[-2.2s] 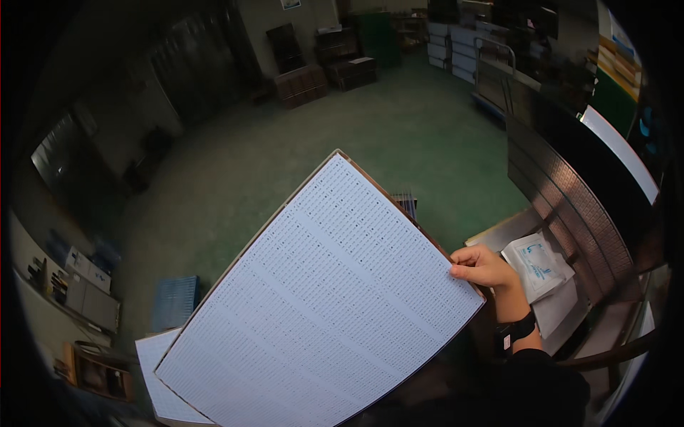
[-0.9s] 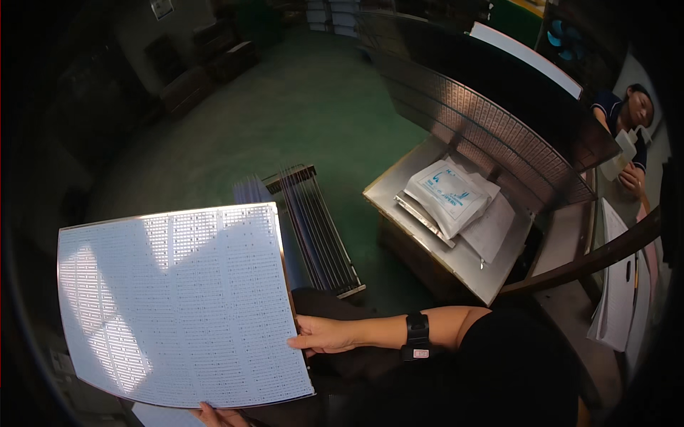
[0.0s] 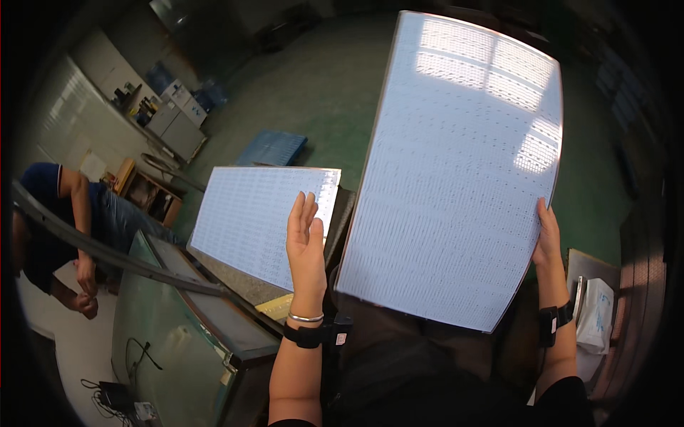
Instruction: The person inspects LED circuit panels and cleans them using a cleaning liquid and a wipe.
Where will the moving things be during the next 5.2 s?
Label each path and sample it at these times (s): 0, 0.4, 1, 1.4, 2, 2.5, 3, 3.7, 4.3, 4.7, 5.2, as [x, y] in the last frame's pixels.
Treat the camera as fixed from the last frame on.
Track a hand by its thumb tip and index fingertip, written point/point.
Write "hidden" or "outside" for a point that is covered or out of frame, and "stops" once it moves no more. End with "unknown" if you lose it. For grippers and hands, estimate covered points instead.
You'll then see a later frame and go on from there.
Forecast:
white LED circuit panel with copper edge: [462, 171] [453, 194] [447, 224] [441, 247] [441, 240] [455, 230] [464, 212] [504, 212] [493, 218] stops
white LED circuit panel with copper edge: [260, 219] [260, 219] [260, 219] [260, 219] [260, 219] [260, 219] [260, 219] [260, 219] [266, 219] [279, 202] [258, 230]
left hand: [324, 220]/[309, 198] [358, 258]/[352, 239] [367, 274]/[359, 245] [347, 284]/[345, 259] [340, 264]/[344, 251] [362, 259]/[360, 246] [333, 285]/[336, 278] [302, 303]/[300, 300] [292, 297]/[294, 296] [256, 277]/[259, 269] [293, 296]/[297, 290]
right hand: [541, 199]/[527, 191] [514, 238]/[506, 226] [492, 274]/[485, 263] [465, 293]/[453, 287] [535, 319]/[530, 310] [527, 271]/[520, 274] [539, 267]/[534, 262] [534, 272]/[538, 264] [529, 286]/[522, 282] [529, 294]/[523, 292] [519, 303]/[514, 301]

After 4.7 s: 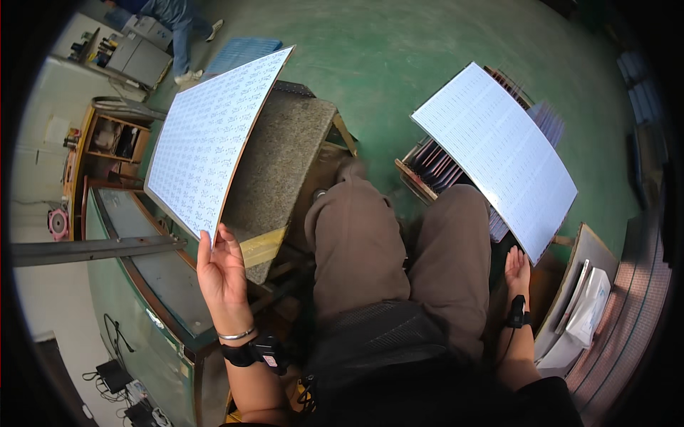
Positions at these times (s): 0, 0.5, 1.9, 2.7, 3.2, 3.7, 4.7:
white LED circuit panel with copper edge: [208, 139] [216, 163] [561, 416] hidden hidden hidden hidden
left hand: [203, 234]/[207, 221] [255, 245]/[260, 236] outside unknown
right hand: [526, 255]/[519, 250] [513, 258]/[507, 254] [511, 269]/[507, 259] [534, 386]/[543, 375] [583, 316]/[589, 313] [592, 301]/[596, 301] unknown

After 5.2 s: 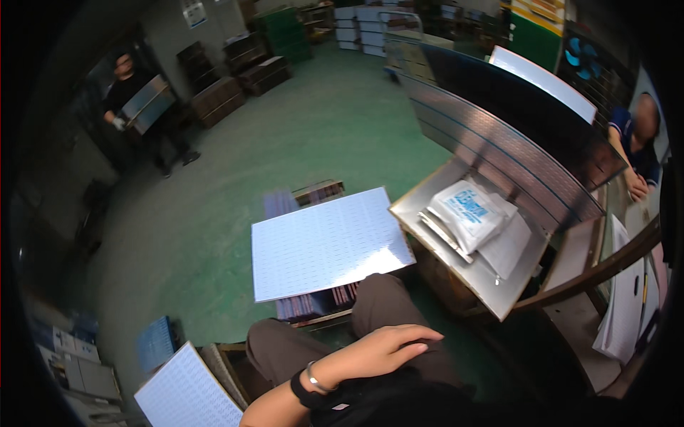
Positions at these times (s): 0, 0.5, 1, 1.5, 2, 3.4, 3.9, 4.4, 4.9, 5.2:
white LED circuit panel with copper edge: [328, 243] [328, 243] [328, 243] [328, 243] [328, 243] [328, 243] [328, 243] [330, 250] [321, 245] [295, 238]
plastic squeeze bottle: hidden [533, 364] [394, 324] [373, 327] [369, 328] [490, 274] stops
white cleaning wipe: hidden outside [448, 299] [418, 305] [423, 304] [527, 265] [531, 271] [512, 237] [411, 286] [399, 278]
left hand: [407, 349]/[423, 338] [430, 396]/[457, 337] [381, 354]/[357, 312] [372, 349]/[353, 312] [375, 347]/[356, 315] [292, 311]/[299, 301] [279, 307]/[281, 304] [285, 303]/[287, 305] [279, 289]/[284, 287] [255, 283]/[259, 279]

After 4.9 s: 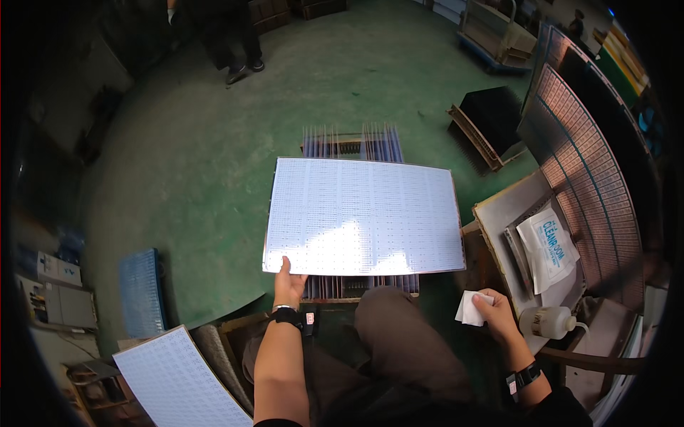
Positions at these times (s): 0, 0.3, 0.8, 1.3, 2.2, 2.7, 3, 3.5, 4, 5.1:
white LED circuit panel with copper edge: [363, 217] [347, 209] [262, 313] [306, 313] [300, 312] [300, 313] [299, 312] [304, 311] [305, 313] [311, 313]
white cleaning wipe: [472, 307] [473, 302] [346, 368] [257, 421] [253, 419] [256, 419] [254, 420] [268, 422] [260, 422] [264, 416]
left hand: [285, 256]/[290, 252] [263, 255]/[265, 245] [206, 375]/[199, 348] [272, 398]/[257, 377] [284, 406]/[276, 393] [284, 407]/[275, 393] [286, 409]/[276, 396] [290, 408]/[282, 398] stops
right hand: [476, 297]/[473, 300] [479, 294]/[475, 292] [343, 353]/[358, 355] [253, 418]/[246, 414] [273, 417]/[252, 422] [268, 417]/[253, 420] [268, 419]/[256, 423] [279, 420]/[265, 423] [270, 418]/[252, 423] [280, 414]/[262, 417]

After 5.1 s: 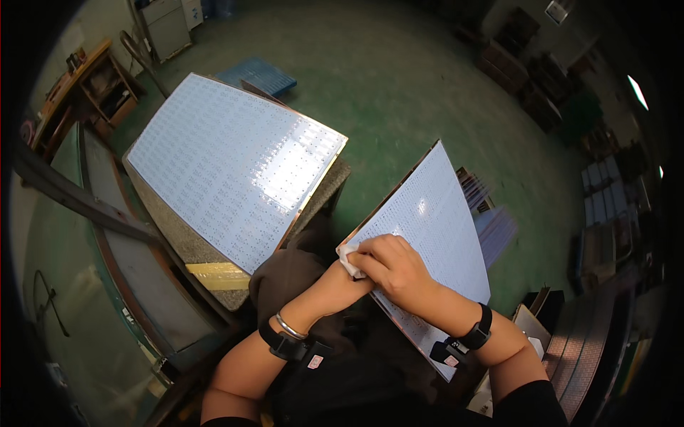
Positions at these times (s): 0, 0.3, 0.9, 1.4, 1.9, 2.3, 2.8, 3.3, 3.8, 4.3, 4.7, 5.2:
white LED circuit panel with copper edge: [430, 243] [427, 243] [427, 243] [428, 236] [430, 237] [431, 241] [434, 244] [432, 245] [439, 253] [432, 254] [431, 246] [391, 237]
white cleaning wipe: [351, 260] [349, 262] [349, 267] [349, 272] [342, 271] [348, 279] [338, 260] [341, 273] [376, 282] [489, 301] [479, 335] hidden
left hand: [378, 277]/[381, 262] [377, 278]/[380, 266] [373, 281]/[373, 269] [372, 283]/[374, 272] [371, 283]/[373, 269] [370, 283]/[371, 270] [370, 279]/[370, 269] [364, 280]/[364, 268] [368, 283]/[371, 255] [360, 279]/[357, 247] [313, 269]/[308, 234] [233, 231]/[242, 208]
right hand: [366, 273]/[355, 258] [367, 274]/[355, 259] [367, 278]/[357, 263] [365, 282]/[353, 267] [361, 283]/[351, 267] [366, 289]/[356, 276] [358, 278]/[351, 265] [358, 285]/[353, 274] [389, 286]/[384, 275] [494, 298]/[499, 289] [487, 335]/[486, 328] [478, 290]/[461, 286]

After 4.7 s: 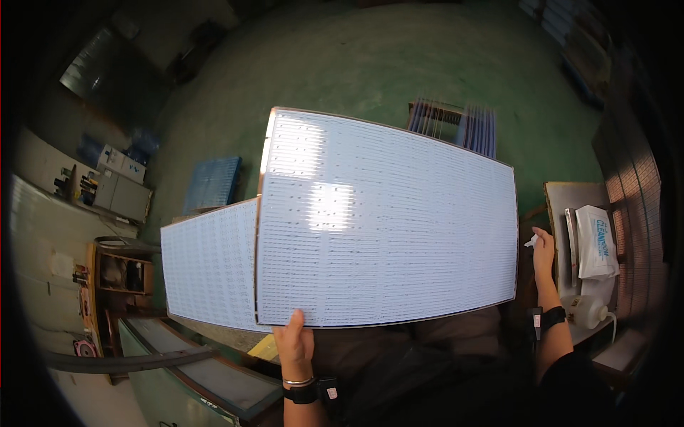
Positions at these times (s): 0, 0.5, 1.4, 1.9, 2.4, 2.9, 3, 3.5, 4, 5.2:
white LED circuit panel with copper edge: [390, 222] [359, 237] [424, 201] [436, 175] [450, 165] [462, 200] [458, 217] [395, 216] [379, 213] [372, 216]
white cleaning wipe: [532, 240] hidden hidden hidden hidden hidden hidden [560, 211] [553, 205] [546, 208]
left hand: [299, 312]/[285, 288] [240, 320]/[241, 299] [231, 299]/[225, 282] [226, 290]/[226, 277] [211, 272]/[206, 253] [225, 291]/[216, 249] [234, 289]/[234, 251] [261, 280]/[257, 253] [256, 290]/[248, 261] [251, 290]/[242, 261]
right hand: [539, 235]/[534, 229] [494, 205]/[479, 212] [541, 154]/[524, 159] [570, 156]/[555, 164] [579, 155]/[568, 155] [588, 168]/[571, 156] [578, 188]/[565, 180] [571, 183]/[557, 178] [561, 180]/[549, 181] [549, 179]/[541, 184]

